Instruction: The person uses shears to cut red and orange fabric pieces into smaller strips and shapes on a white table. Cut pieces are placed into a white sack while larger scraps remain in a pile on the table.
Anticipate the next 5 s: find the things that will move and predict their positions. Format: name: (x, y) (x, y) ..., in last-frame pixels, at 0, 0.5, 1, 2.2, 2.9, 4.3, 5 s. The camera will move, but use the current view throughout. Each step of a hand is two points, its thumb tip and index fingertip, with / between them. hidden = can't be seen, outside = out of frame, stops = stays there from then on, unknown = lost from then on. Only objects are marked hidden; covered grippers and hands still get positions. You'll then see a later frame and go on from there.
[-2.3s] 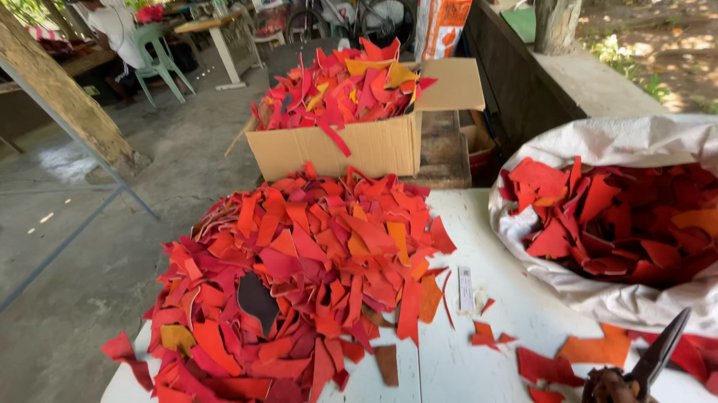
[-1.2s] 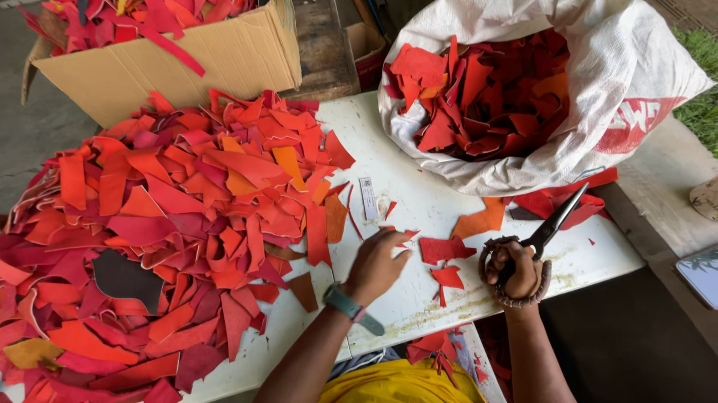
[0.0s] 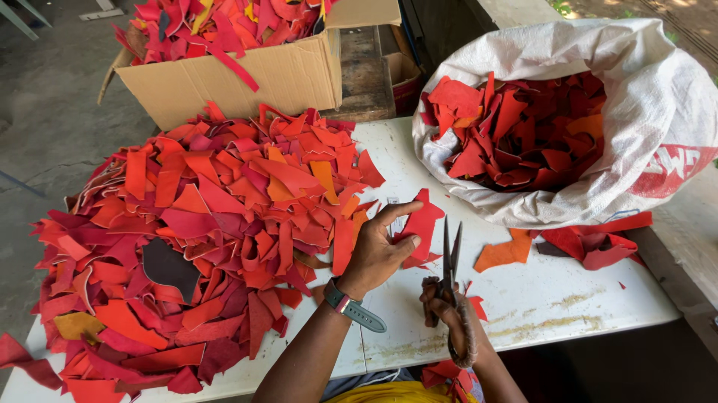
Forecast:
black metal shears: (449, 291) (432, 293) (438, 290) (442, 285) (565, 279) (573, 282) (454, 290)
crimson fabric piece: (421, 227) (415, 222) (420, 215) (430, 249) hidden (281, 183) (281, 183)
orange fabric piece: (505, 252) (505, 252) (505, 252) (505, 252) (505, 252) (506, 268) (410, 225)
left hand: (413, 240)/(418, 209) (414, 233)/(416, 203) (423, 231)/(423, 196) (432, 257)/(434, 227) (280, 163)/(265, 137) (482, 287)/(497, 268) (404, 241)/(390, 214)
right hand: (434, 300)/(425, 304) (417, 300)/(412, 301) (419, 290)/(420, 300) (423, 287)/(424, 307) (546, 280)/(536, 293) (550, 281)/(538, 292) (440, 301)/(425, 302)

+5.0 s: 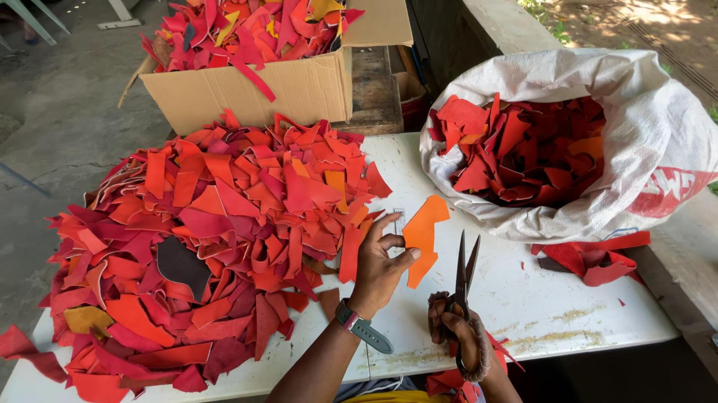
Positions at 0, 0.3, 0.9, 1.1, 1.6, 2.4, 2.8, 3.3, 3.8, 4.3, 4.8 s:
black metal shears: (461, 302) (451, 307) (431, 307) (434, 304) (440, 304) (445, 305) (453, 292) (480, 298) (609, 300) (594, 302) (581, 302)
orange fabric piece: (422, 236) (410, 237) (411, 225) (418, 232) (426, 249) (434, 269) (439, 284) (374, 224) (337, 185) stops
small red fabric offcuts: (494, 350) (494, 350) (494, 350) (494, 350) (494, 350) (494, 350) (494, 350) (487, 344) (481, 340) hidden hidden
thin orange fabric offcut: hidden hidden hidden hidden hidden hidden hidden (430, 268) (430, 268) (466, 305) (503, 344)
left hand: (415, 252)/(402, 225) (402, 241)/(391, 218) (410, 245)/(410, 210) (418, 250)/(419, 216) (428, 267)/(429, 233) (434, 273)/(437, 238) (442, 289)/(442, 250) (382, 219)/(365, 189) (438, 381)/(486, 358) (468, 272)/(460, 237) (528, 364)/(537, 335)
right hand: (448, 313)/(432, 314) (438, 316)/(428, 324) (417, 318)/(413, 314) (419, 311)/(417, 310) (423, 307)/(421, 314) (426, 306)/(421, 316) (428, 303)/(430, 315) (466, 303)/(453, 310) (584, 296)/(577, 308) (569, 301)/(557, 314) (560, 297)/(554, 314)

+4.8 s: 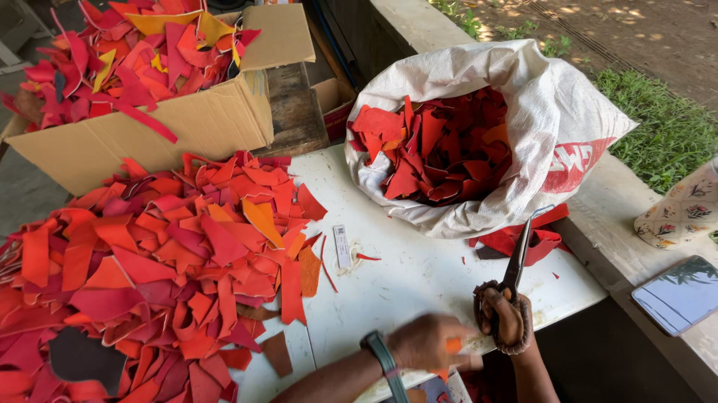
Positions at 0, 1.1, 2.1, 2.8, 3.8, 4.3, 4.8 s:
black metal shears: (509, 290) (507, 284) (489, 295) (492, 297) (494, 293) (489, 296) (481, 302)
thin orange fabric offcut: (452, 347) (430, 356) stops
handful of red fabric scraps: hidden (458, 169) (402, 283) (415, 277) (426, 276) (413, 283) (413, 283)
angular red-orange fabric piece: hidden hidden (338, 240) (338, 240) (338, 240) (351, 229) (336, 251)
left hand: (473, 367)/(477, 334) (437, 183)/(438, 173) (380, 346)/(384, 303) (399, 335)/(393, 300) (405, 254)/(395, 258) (352, 235)/(344, 231) (338, 268)/(316, 227)
right hand: (490, 289)/(489, 308) (488, 282)/(476, 287) (471, 293)/(468, 306) (473, 294)/(468, 304) (475, 292)/(471, 298) (472, 294)/(469, 303) (461, 299)/(458, 309)

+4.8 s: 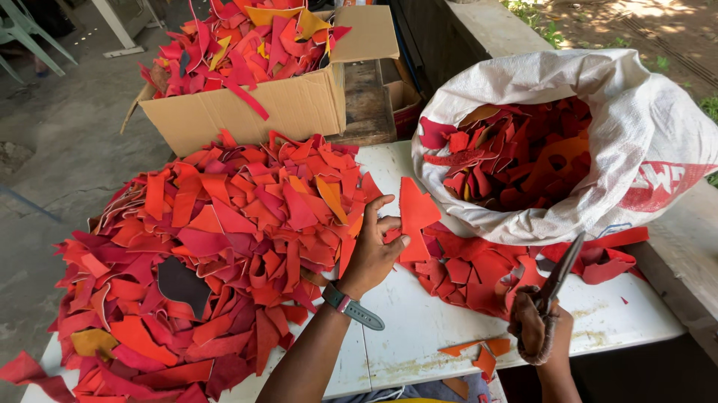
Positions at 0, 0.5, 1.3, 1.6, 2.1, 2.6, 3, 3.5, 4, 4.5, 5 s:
black metal shears: (544, 302) (487, 310) (467, 315) (467, 315) (468, 314) (436, 323) (431, 324) (422, 306) (432, 317) (427, 307) (433, 308)
angular red-orange fabric piece: (415, 218) (391, 232) (396, 228) (403, 238) (389, 229) (386, 226) (382, 239) (396, 257) (380, 213) (404, 223) (413, 225)
left hand: (407, 240)/(393, 199) (396, 242)/(389, 223) (394, 233)/(386, 219) (398, 241)/(381, 209) (389, 238)/(377, 219) (376, 229)/(361, 216) (373, 230)/(360, 210) (393, 261)/(377, 225) (382, 229)/(374, 200) (403, 246)/(401, 212) (412, 251)/(410, 217)
right hand: (522, 295)/(517, 305) (465, 306)/(463, 325) (447, 313)/(443, 322) (448, 314)/(445, 324) (447, 314)/(444, 325) (420, 328)/(425, 348) (416, 331)/(422, 351) (406, 311)/(413, 332) (415, 324)/(413, 328) (414, 320)/(413, 311) (418, 317)/(418, 325)

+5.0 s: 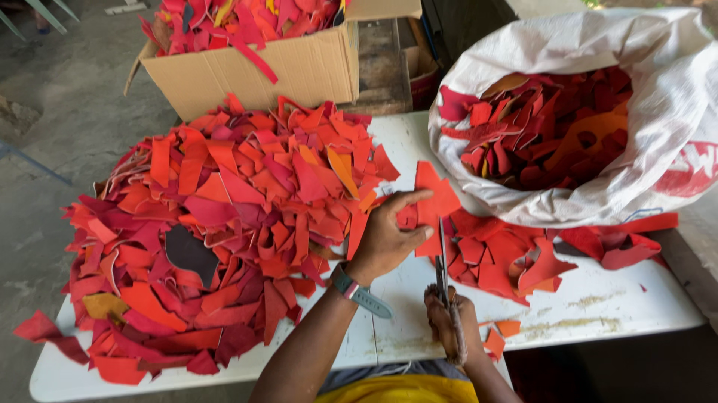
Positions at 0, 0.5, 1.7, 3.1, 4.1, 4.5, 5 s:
black metal shears: (444, 291) (449, 288) (460, 285) (527, 282) (525, 241) (487, 293) (461, 291)
angular red-orange fabric piece: (432, 205) (441, 220) (448, 258) (288, 162) stops
small pointed red fabric piece: hidden hidden hidden (446, 250) (461, 255) (439, 229) (425, 223)
left hand: (428, 233)/(429, 196) (436, 243)/(436, 207) (446, 261)/(451, 218) (440, 244)/(448, 244) (452, 264)/(453, 249) (433, 238)/(435, 218) (424, 235)/(425, 210)
right hand: (429, 299)/(427, 308) (431, 292)/(430, 303) (437, 292)/(438, 303) (508, 279)/(501, 293) (488, 250)/(491, 266) (469, 299)/(459, 305) (444, 299)/(439, 308)

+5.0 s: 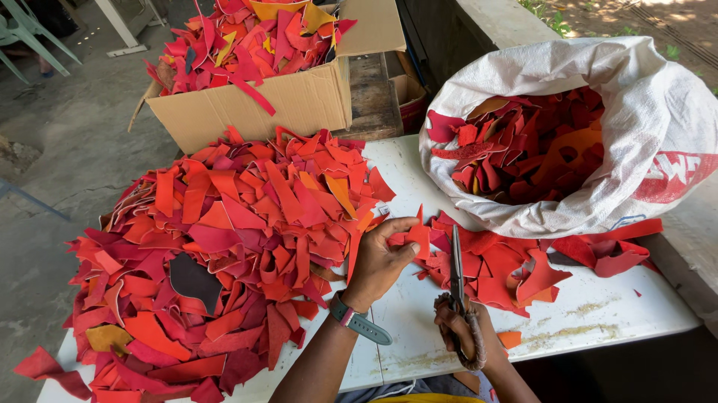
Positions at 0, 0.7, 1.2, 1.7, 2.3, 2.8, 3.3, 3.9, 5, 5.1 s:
black metal shears: (459, 300) (507, 282) (515, 289) (519, 280) (519, 277) (504, 253) (493, 249) (465, 256) (480, 271) (480, 270)
small pointed red fabric piece: (417, 235) (300, 196) stops
curvy red-orange fabric piece: hidden hidden hidden (366, 231) (420, 226) (443, 247) (430, 250) (437, 301) (417, 243) (415, 242)
left hand: (417, 247)/(417, 223) (311, 200)/(294, 176) (442, 277)/(440, 251) (385, 264)/(376, 247) (414, 212)/(411, 210) (435, 248)/(427, 231) (413, 241)/(400, 228) (436, 299)/(452, 290) (416, 248)/(412, 205) (412, 247)/(406, 205)
right hand: (442, 309)/(438, 318) (490, 296)/(472, 295) (499, 300)/(485, 301) (504, 286)/(492, 292) (499, 284)/(492, 291) (483, 261)/(471, 259) (449, 267)/(456, 259) (465, 295)/(455, 274) (443, 291)/(445, 281) (453, 285)/(447, 279)

